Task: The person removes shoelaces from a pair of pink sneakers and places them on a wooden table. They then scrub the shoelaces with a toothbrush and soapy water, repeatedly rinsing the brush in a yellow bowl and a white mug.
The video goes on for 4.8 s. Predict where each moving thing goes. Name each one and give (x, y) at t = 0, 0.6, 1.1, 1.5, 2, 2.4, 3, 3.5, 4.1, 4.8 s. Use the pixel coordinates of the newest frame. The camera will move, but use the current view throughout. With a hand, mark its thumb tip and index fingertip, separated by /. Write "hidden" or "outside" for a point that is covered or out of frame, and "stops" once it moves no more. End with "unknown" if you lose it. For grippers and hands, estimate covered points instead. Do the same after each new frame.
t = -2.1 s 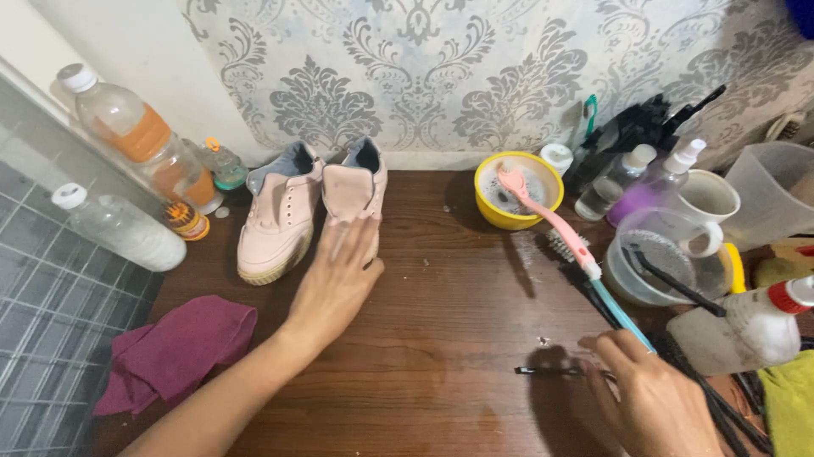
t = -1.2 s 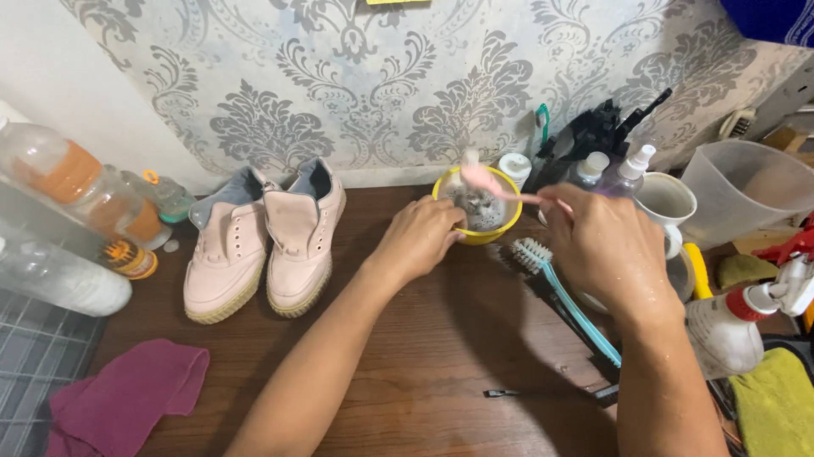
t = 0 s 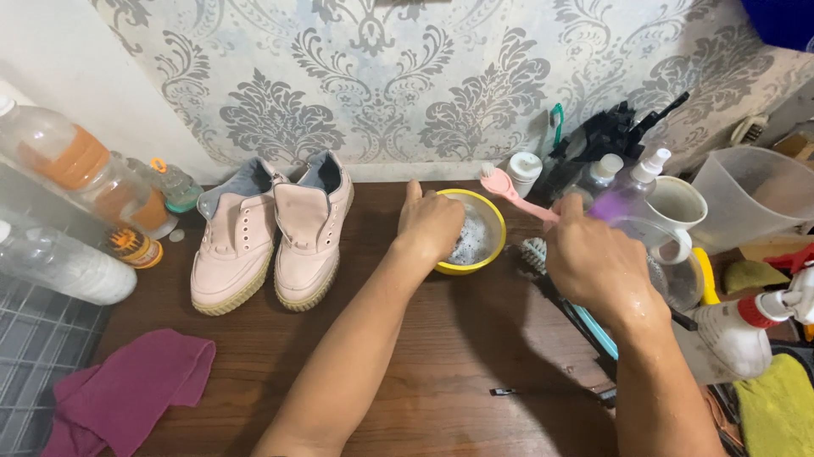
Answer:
pink toothbrush: (528, 206) (526, 252) (524, 290) stops
bunch of pinkish-grey shoelaces: hidden hidden (454, 216) (449, 224) (451, 218) (451, 213) (461, 204) (458, 209) (460, 213) (475, 209)
left hand: (443, 227)/(450, 226) (437, 241)/(449, 236) (451, 214)/(458, 200) (447, 227)/(447, 202) (445, 211)/(441, 210) (439, 205)/(441, 202) (439, 202)/(444, 207) (436, 214)/(445, 188) (442, 201)/(448, 205) (479, 222)/(475, 165)
right hand: (557, 236)/(564, 226) (522, 265)/(527, 257) (472, 225)/(470, 213) (449, 237)/(448, 207) (463, 222)/(458, 211) (463, 219)/(460, 202) (487, 198)/(481, 188) (476, 192)/(469, 190) (477, 209)/(471, 200) (482, 200)/(463, 175)

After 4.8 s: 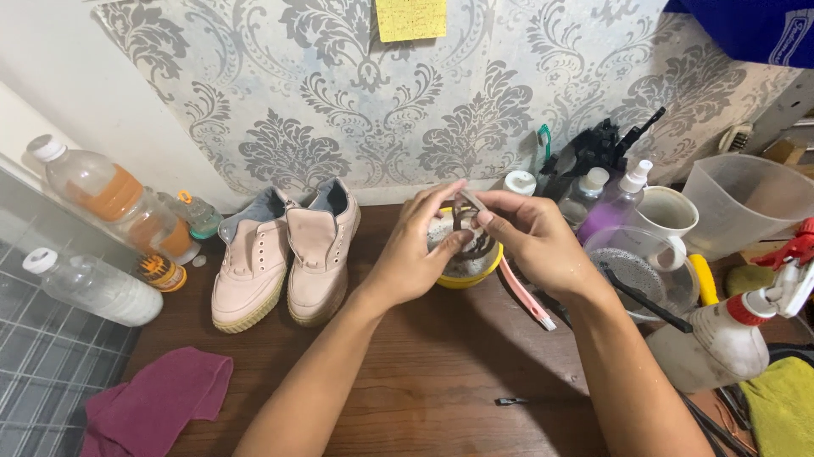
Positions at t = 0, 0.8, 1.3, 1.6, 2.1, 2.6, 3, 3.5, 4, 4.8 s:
bunch of pinkish-grey shoelaces: (467, 221) (479, 181) (471, 164) (477, 155) (482, 141) (482, 135) (487, 119) (487, 120) (489, 107) (476, 264)
left hand: (471, 233)/(464, 182) (448, 200)/(457, 216) (449, 211)/(453, 218) (447, 210)/(450, 224) (448, 213)/(450, 230) (447, 222)/(459, 233) (453, 233)/(465, 242) (447, 221)/(461, 223) (447, 230)/(459, 226) (376, 278)/(380, 289)
right hand: (472, 212)/(454, 191) (487, 138)/(480, 121) (472, 92)/(472, 87) (476, 74)/(481, 68) (482, 45)/(492, 49) (486, 46)/(503, 36) (499, 12)/outside (492, 16)/(515, 1) (502, 0)/outside (528, 199)/(529, 187)

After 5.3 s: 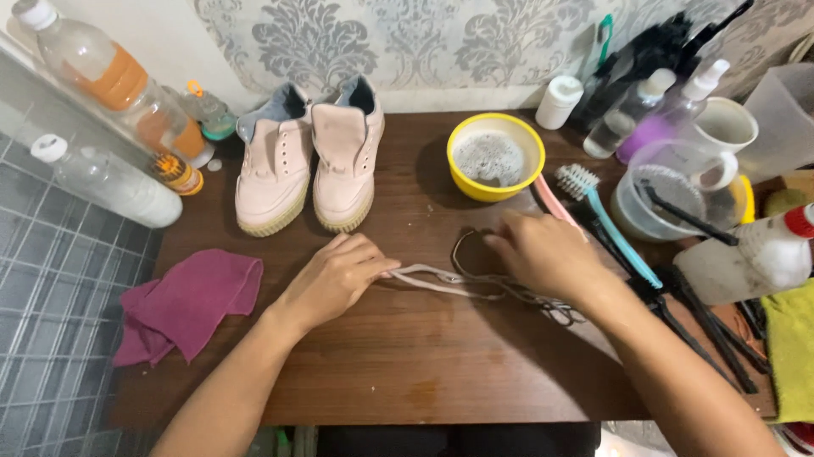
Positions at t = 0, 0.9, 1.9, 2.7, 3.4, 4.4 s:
bunch of pinkish-grey shoelaces: (473, 283) (526, 279) (532, 276) (533, 275) (492, 274) (499, 274)
clear plastic tub with a black brush: (672, 193) (672, 193) (672, 193) (672, 193) (673, 187) (716, 243)
left hand: (388, 271)/(388, 271) (393, 263)/(393, 248) (396, 249)/(390, 226) (392, 249)/(394, 236) (400, 255)/(397, 229) (400, 259)/(403, 250)
right hand: (489, 242)/(502, 239) (398, 267)/(394, 255) (405, 251)/(403, 245) (401, 271)/(392, 257) (639, 219)/(644, 221) (702, 325)/(708, 323)

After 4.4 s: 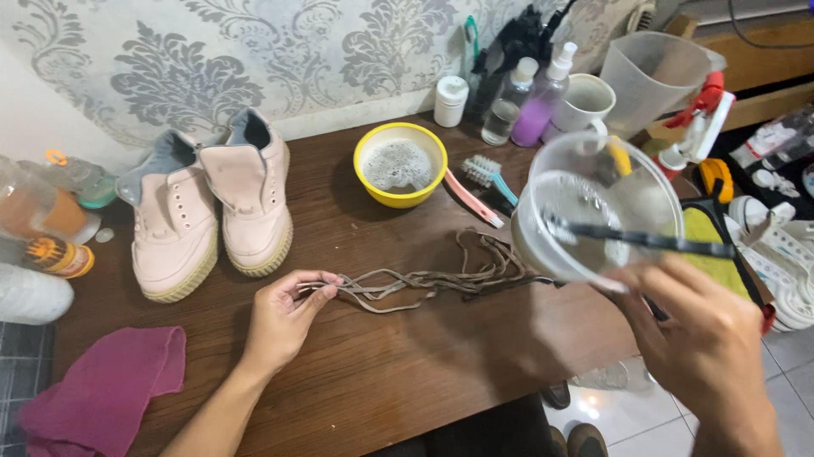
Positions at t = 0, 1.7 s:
bunch of pinkish-grey shoelaces: (432, 279) (478, 274)
clear plastic tub with a black brush: (595, 212) (531, 400)
left hand: (333, 290)/(335, 280) (463, 317)/(455, 312)
right hand: (606, 285)/(610, 281) (539, 440)/(532, 423)

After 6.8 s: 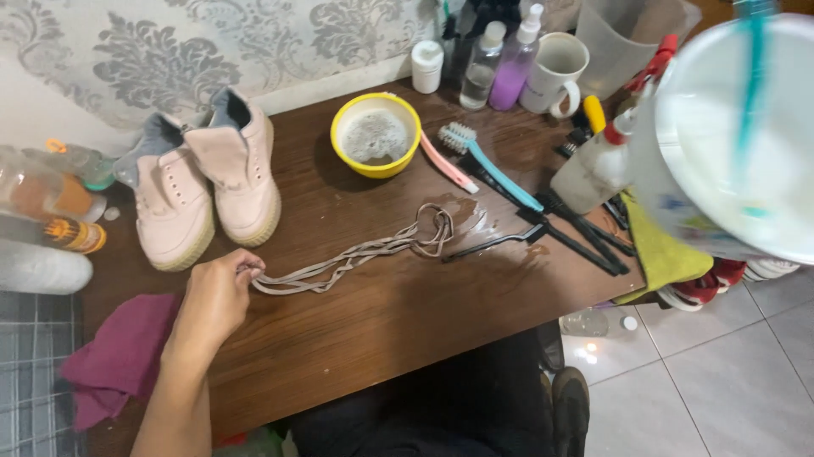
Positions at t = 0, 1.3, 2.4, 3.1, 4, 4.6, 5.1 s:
bunch of pinkish-grey shoelaces: (369, 251) (376, 244) (377, 241) (401, 236) (403, 233) (385, 236) (368, 250)
light blue scrub brush: (490, 166) (490, 166) (491, 144) (648, 199) (657, 150) (657, 150) hidden
thin black angled brush: (496, 242) (496, 242) (496, 242) (496, 242) (496, 242) (505, 181) (526, 207)
long black brush: (579, 246) (579, 246) (579, 246) (579, 246) (577, 210) (613, 240) (592, 237)
left hand: (258, 273)/(266, 270) (274, 275)/(284, 265) (279, 274)/(291, 264) (343, 253)/(353, 241) (365, 240)/(358, 219) (322, 251)/(333, 242) (317, 269)/(332, 249)

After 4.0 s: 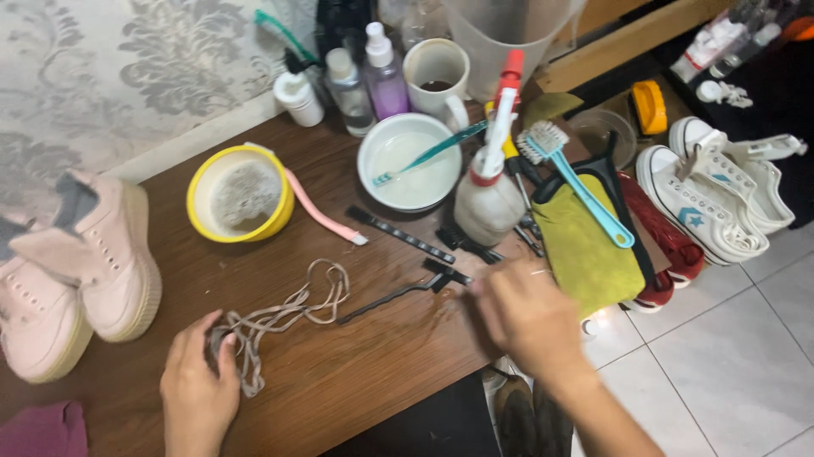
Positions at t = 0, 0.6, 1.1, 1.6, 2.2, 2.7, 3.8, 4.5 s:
bunch of pinkish-grey shoelaces: (277, 317) (244, 334) (232, 348) (242, 351) (216, 382) (222, 385) stops
thin black angled brush: (397, 294) (389, 241) (391, 288) hidden hidden hidden hidden hidden
long black brush: (458, 277) (503, 309) (480, 306) (480, 306) hidden hidden hidden hidden
left hand: (225, 340)/(217, 314) (173, 362)/(183, 351) (165, 387)/(182, 360) (111, 440)/(116, 428) outside outside outside outside
right hand: (481, 284)/(495, 280) (412, 270)/(419, 264) (298, 331)/(281, 303) (356, 280)/(363, 276) (350, 325)/(310, 286) (139, 450)/(143, 438) (126, 453)/(130, 450) outside

